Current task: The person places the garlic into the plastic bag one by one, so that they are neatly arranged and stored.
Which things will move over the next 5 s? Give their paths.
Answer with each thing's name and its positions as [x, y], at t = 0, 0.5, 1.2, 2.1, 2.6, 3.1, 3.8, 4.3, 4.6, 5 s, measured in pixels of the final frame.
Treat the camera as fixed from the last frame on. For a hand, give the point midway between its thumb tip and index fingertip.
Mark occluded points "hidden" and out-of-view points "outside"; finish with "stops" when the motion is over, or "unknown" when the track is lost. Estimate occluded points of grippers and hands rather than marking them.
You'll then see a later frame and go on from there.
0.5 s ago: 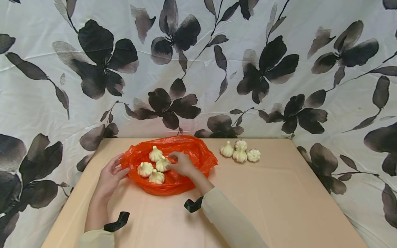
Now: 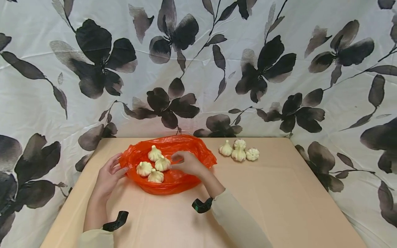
left hand: [122, 159] [124, 158] [126, 158] [134, 158] [132, 159] [132, 159] [132, 158] stops
right hand: [168, 164] [178, 165] [190, 164] [217, 155] [232, 158] [236, 159] [245, 160] [251, 160] [254, 161] [258, 161]

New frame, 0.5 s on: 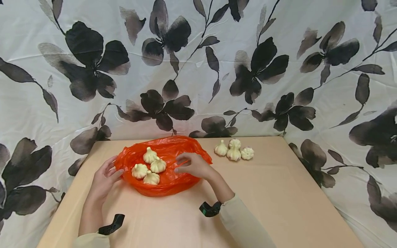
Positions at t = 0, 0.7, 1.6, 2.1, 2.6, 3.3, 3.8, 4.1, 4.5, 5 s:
left hand: [118, 161] [120, 161] [128, 161] stops
right hand: [172, 167] [184, 166] [212, 156] [227, 159] [231, 160] [240, 160] [246, 160] [249, 161] [252, 161] [254, 158]

